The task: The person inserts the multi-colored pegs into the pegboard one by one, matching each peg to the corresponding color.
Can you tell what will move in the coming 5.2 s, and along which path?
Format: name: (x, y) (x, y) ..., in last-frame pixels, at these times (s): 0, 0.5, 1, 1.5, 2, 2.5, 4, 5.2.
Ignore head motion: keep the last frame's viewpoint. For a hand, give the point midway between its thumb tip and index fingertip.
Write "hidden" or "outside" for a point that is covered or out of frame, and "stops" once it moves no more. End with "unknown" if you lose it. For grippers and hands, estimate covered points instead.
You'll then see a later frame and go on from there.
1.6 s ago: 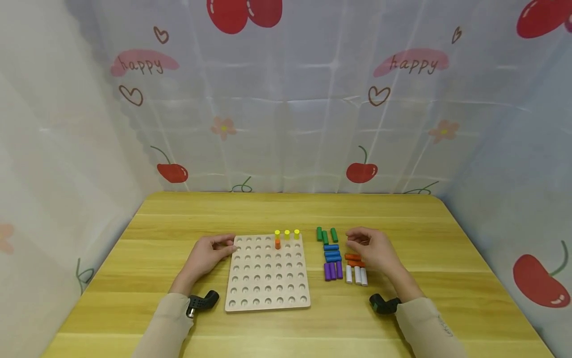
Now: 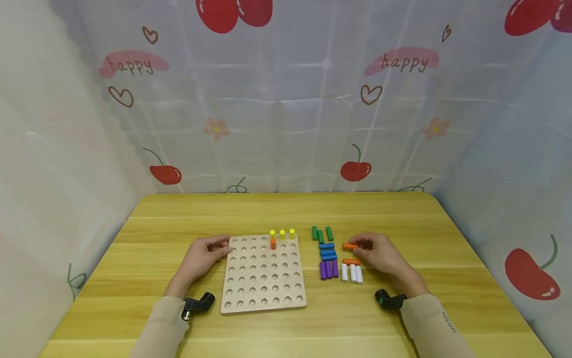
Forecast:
orange peg: (349, 246) (344, 241) (323, 240) (303, 242) (288, 244) stops
right hand: (353, 247) (347, 243) (328, 240) (305, 241) (290, 242) (286, 241) (292, 241) (349, 247)

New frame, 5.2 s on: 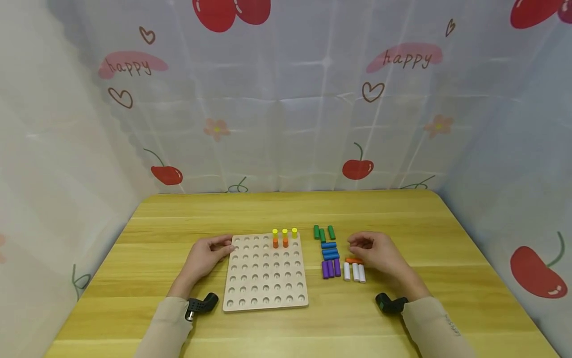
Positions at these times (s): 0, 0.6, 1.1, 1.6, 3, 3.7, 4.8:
orange peg: (353, 260) (352, 260) (355, 253) (356, 251) (308, 236) (296, 240) (295, 242)
right hand: (351, 247) (356, 252) (359, 254) (360, 251) (309, 233) (297, 240) (325, 238)

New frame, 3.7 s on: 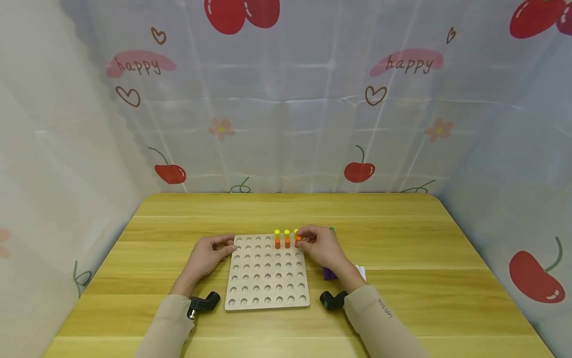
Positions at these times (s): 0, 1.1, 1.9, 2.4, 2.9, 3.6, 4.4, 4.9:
white peg: (363, 272) (363, 272) (363, 272) (367, 277) (372, 283) (370, 279) (351, 262) (319, 252)
right hand: (299, 241) (326, 239) (357, 255) (364, 262) (369, 278) (372, 279) (352, 261) (323, 251)

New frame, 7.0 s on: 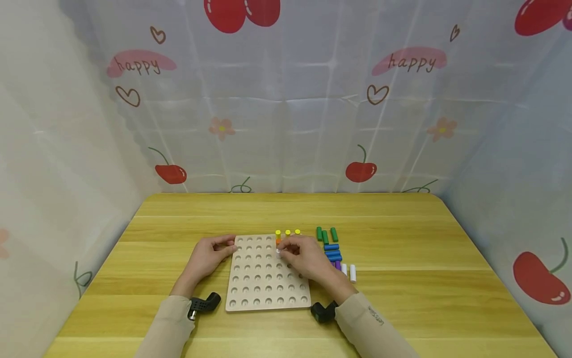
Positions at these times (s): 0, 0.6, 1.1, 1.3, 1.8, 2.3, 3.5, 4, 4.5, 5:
white peg: (353, 272) (353, 272) (353, 272) (353, 272) (354, 277) (358, 279) (321, 258) (292, 255) stops
right hand: (281, 253) (305, 254) (334, 256) (344, 256) (351, 265) (352, 269) (321, 247) (294, 246) (289, 247) (287, 250)

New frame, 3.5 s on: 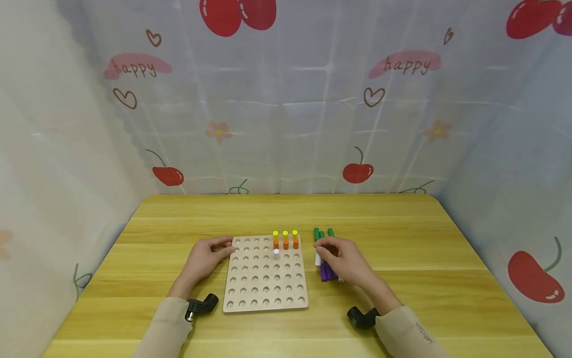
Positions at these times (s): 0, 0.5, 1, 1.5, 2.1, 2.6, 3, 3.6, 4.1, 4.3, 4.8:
white peg: (317, 259) (289, 256) stops
right hand: (317, 248) (291, 247) (287, 248) (284, 251) (302, 251) (322, 254) (332, 256) (342, 261) (340, 266) stops

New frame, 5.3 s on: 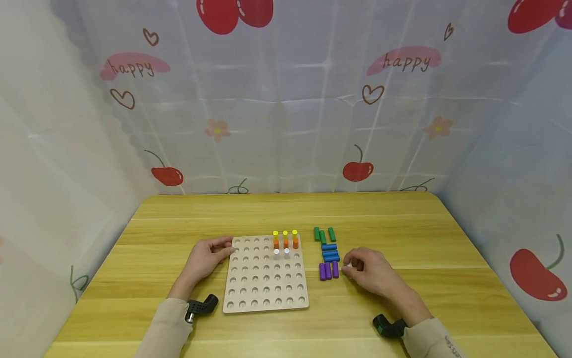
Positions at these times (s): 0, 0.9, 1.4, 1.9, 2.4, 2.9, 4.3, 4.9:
white peg: (347, 268) (336, 260) (311, 253) (298, 251) stops
right hand: (346, 268) (334, 253) (312, 249) (298, 248) (297, 252) (308, 249) (339, 262) (339, 266)

